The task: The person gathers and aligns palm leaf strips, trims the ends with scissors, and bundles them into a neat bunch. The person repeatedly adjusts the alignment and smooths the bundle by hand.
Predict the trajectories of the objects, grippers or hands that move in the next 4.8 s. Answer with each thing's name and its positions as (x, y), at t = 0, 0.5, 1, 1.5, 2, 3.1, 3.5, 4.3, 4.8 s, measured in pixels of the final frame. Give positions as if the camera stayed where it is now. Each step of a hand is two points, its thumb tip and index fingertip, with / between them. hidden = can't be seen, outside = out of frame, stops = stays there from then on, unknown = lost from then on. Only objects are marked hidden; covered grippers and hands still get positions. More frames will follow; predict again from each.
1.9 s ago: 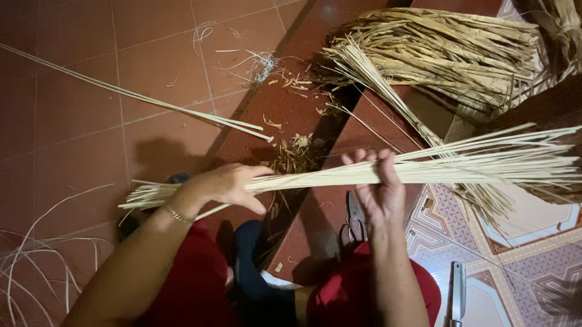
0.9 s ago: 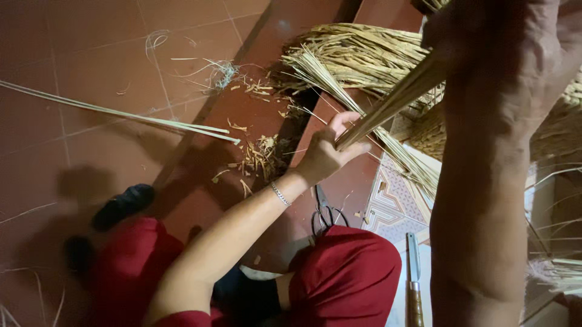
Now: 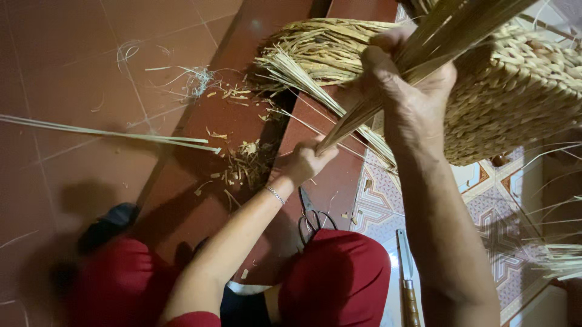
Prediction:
bundle of pale palm leaf strips: (409, 68) (417, 91) (348, 103) (142, 118) (85, 161) (125, 177) (128, 175) (248, 163) (240, 181)
left hand: (338, 147)/(335, 147) (246, 168)/(236, 159) (257, 194)/(246, 192) (185, 130)/(228, 104) (180, 145)/(206, 112) (183, 176)/(217, 140) (180, 172)/(205, 142) (195, 148)/(199, 135) (195, 166)/(231, 139)
right hand: (381, 55)/(391, 40) (399, 76)/(373, 90) (295, 133)/(295, 116) (193, 156)/(203, 125) (177, 137)/(182, 108) (204, 172)/(204, 152) (195, 194)/(200, 169) (282, 167)/(290, 166) (219, 165)/(225, 134)

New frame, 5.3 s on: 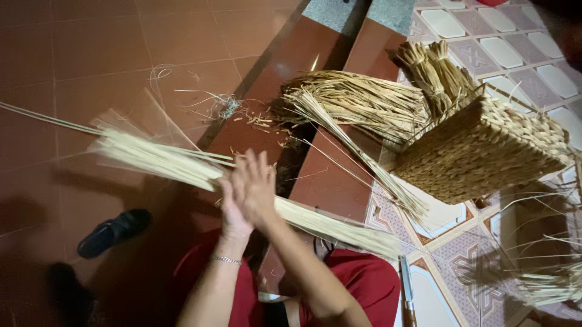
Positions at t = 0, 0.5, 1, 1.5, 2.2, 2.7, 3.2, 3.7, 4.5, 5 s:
bundle of pale palm leaf strips: (250, 193) (234, 197) (240, 199) (275, 200) (285, 186) (300, 206) (302, 210) (314, 215) (309, 214) (307, 217)
left hand: (214, 182)/(239, 162) (207, 186)/(233, 163) (210, 182)/(240, 164) (236, 178)/(257, 163) (256, 170)/(251, 156) (211, 164)/(221, 148) (224, 165)/(239, 160) (220, 177)/(246, 157) (214, 181)/(242, 162) (213, 182)/(242, 161)
right hand: (233, 179)/(240, 158) (221, 196)/(227, 171) (228, 191)/(229, 169) (249, 179)/(246, 163) (281, 190)/(279, 169) (295, 207)/(293, 197) (289, 206)/(283, 195) (236, 175)/(246, 148) (231, 171)/(238, 153) (232, 178)/(238, 157)

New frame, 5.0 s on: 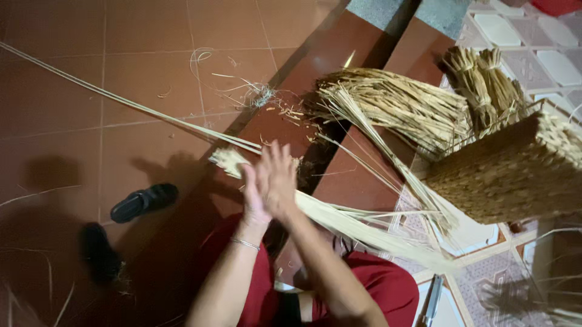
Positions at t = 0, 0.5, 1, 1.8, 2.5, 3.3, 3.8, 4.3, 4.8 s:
bundle of pale palm leaf strips: (327, 215) (329, 220) (328, 209) (311, 187) (311, 191) (300, 191) (297, 191) (268, 185) (252, 181)
single palm leaf strip: hidden hidden hidden hidden hidden hidden (276, 159) (270, 164) (233, 161)
thin palm leaf sliver: hidden hidden hidden hidden hidden hidden hidden (352, 197) (337, 192)
left hand: (240, 168)/(269, 151) (244, 166)/(270, 148) (250, 155)/(275, 154) (273, 164)/(269, 152) (274, 163)/(269, 151) (272, 160)/(273, 158) (273, 161)/(272, 157) (250, 161)/(253, 153) (233, 161)/(238, 159)
right hand: (259, 166)/(266, 146) (255, 177)/(261, 153) (293, 162)/(304, 137) (316, 202)/(323, 191) (314, 199)/(322, 196) (308, 197)/(311, 185) (302, 180)/(302, 180) (280, 181)/(282, 170) (220, 168)/(219, 162)

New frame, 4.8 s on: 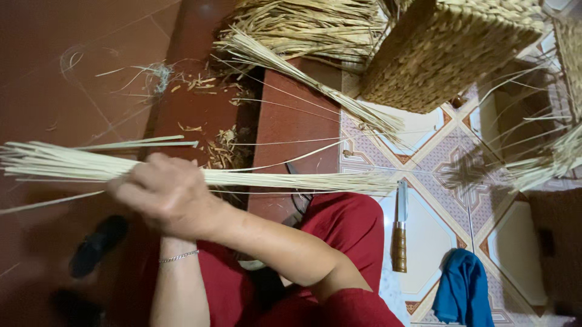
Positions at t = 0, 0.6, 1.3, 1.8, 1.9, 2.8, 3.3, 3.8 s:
bundle of pale palm leaf strips: (195, 175) (195, 179) (186, 189) (177, 183) (176, 183) (112, 218) (56, 165) (141, 101)
single palm leaf strip: (100, 193) (305, 95) (282, 112) stops
thin palm leaf sliver: (289, 142) (286, 142) (289, 141) (284, 157) (284, 157) (285, 108) (289, 101) (289, 101)
left hand: (162, 165)/(167, 160) (147, 165)/(155, 163) (124, 173)/(137, 168) (118, 173)/(127, 162) (161, 169)/(164, 157) (76, 198)/(100, 192) (91, 129)/(126, 145) (180, 116)/(185, 115)
right hand: (127, 191)/(119, 187) (84, 169)/(73, 156) (263, 207)/(250, 167) (275, 180)/(272, 171) (264, 181)/(261, 171) (323, 120)/(323, 120) (253, 193)/(240, 133) (188, 184)/(183, 178)

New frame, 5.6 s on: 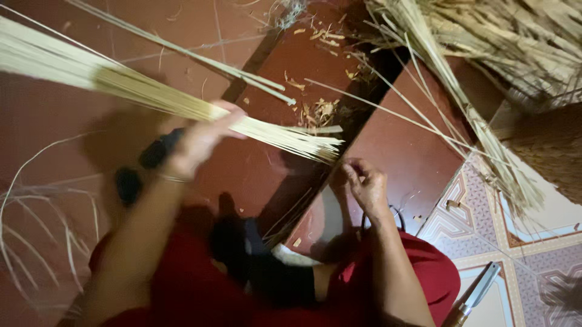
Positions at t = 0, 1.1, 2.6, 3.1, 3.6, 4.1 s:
bundle of pale palm leaf strips: (155, 95) (162, 84) (113, 47) outside (74, 116) (175, 117)
small tangle of fibers: hidden hidden hidden (328, 111) (207, 148) hidden
left hand: (237, 114)/(242, 111) (250, 114)/(252, 114) (214, 68)/(226, 84) outside (67, 87)/(107, 99) (224, 102)/(245, 117)
right hand: (346, 166)/(347, 162) (344, 170)/(344, 165) (282, 145)/(287, 98) (331, 90)/(327, 91) (268, 133)/(270, 87) (391, 141)/(378, 127)

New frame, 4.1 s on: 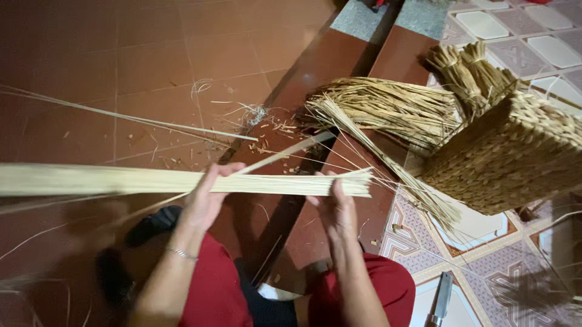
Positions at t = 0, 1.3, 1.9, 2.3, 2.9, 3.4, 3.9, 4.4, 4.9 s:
bundle of pale palm leaf strips: (173, 181) (219, 130) (213, 135) (214, 134) (214, 143) (227, 141) (230, 137) (225, 131) (243, 130)
left hand: (211, 167)/(227, 177) (277, 180)/(274, 169) (264, 177)/(265, 164) (278, 173)/(276, 153) (267, 164)/(271, 162) (275, 173)/(276, 164) (274, 171)/(275, 172) (270, 162)/(273, 170) (284, 173)/(288, 175)
right hand: (338, 183)/(328, 177) (316, 205)/(309, 219) (318, 202)/(311, 208) (316, 205)/(307, 211) (299, 206)/(291, 217) (275, 162)/(277, 145) (327, 116)/(327, 119) (324, 100)/(350, 61) (272, 92)/(266, 90)

